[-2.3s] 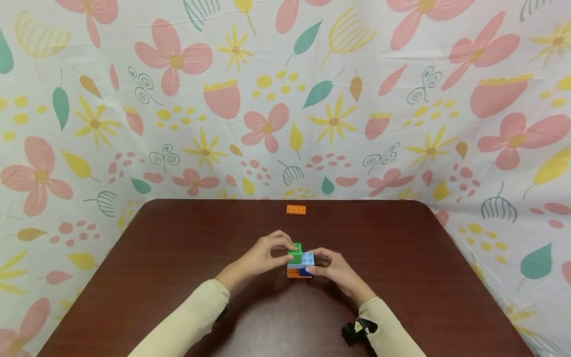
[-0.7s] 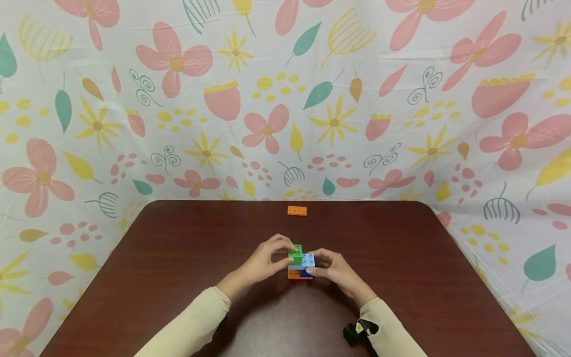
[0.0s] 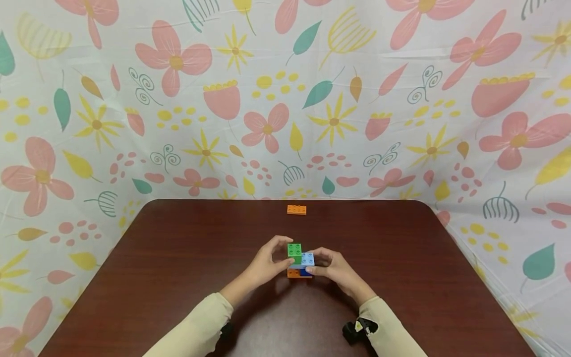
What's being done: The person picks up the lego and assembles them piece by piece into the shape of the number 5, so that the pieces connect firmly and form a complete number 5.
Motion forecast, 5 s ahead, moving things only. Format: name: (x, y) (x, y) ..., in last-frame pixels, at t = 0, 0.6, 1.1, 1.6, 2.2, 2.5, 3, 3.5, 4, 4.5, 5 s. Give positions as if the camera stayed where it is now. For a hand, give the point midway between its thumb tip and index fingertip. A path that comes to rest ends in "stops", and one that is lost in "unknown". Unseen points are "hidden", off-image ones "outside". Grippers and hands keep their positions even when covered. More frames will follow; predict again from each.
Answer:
right hand: (315, 263) (315, 263) (315, 263) (315, 262) (316, 263) (321, 263) (326, 245) (321, 222) (317, 208) (312, 209) (307, 212)

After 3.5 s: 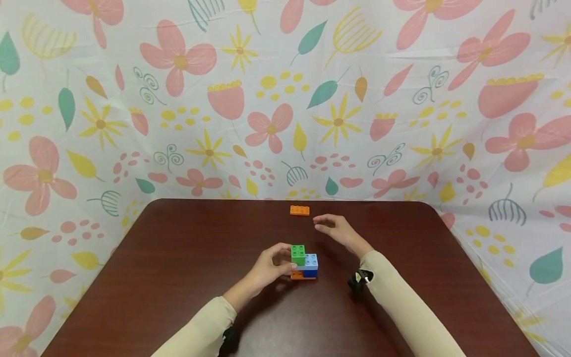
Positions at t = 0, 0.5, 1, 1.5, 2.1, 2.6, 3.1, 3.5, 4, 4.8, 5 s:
flat orange lego plate: (300, 210) (300, 210) (300, 210) (299, 210) (303, 213) (306, 216) (308, 215) (307, 212) (306, 213) (309, 217) (310, 218)
right hand: (324, 223) (321, 209) (315, 210) (310, 213) (313, 216) (316, 218) (318, 216) (317, 215) (316, 215) (319, 219) (320, 221)

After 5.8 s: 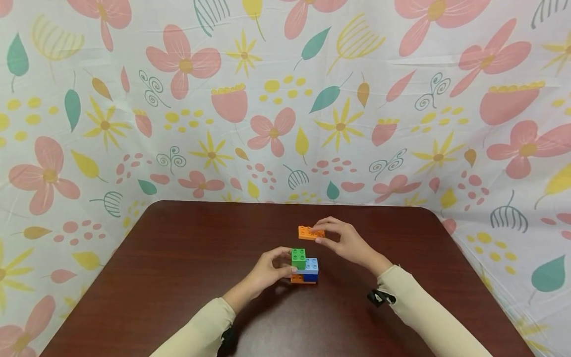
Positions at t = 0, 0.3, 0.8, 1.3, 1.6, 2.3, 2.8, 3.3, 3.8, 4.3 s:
flat orange lego plate: (311, 233) (309, 240) (307, 248) stops
right hand: (322, 237) (320, 244) (319, 253) (318, 257) (316, 259) (314, 259) (313, 259) (313, 259) (314, 259) (317, 254)

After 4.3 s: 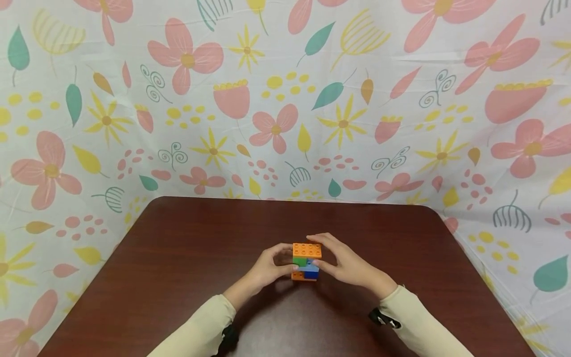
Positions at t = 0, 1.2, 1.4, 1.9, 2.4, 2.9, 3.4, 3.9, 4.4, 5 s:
green lego brick: (300, 261) (300, 261) (301, 262) (301, 262) (300, 258) (298, 246) (293, 234) (290, 231) stops
flat orange lego plate: (307, 250) (307, 250) (307, 251) (307, 250) (306, 246) (304, 233) (300, 221) (297, 220) (295, 221) (293, 223)
blue and orange lego stack: (306, 272) (305, 272) (306, 272) (306, 272) (305, 269) (304, 260) (300, 253) (298, 253) stops
left hand: (307, 257) (306, 249) (306, 250) (306, 253) (305, 249) (303, 236) (300, 224) (296, 222) stops
right hand: (319, 252) (325, 262) (324, 265) (324, 268) (323, 265) (322, 255) (319, 249) (317, 247) stops

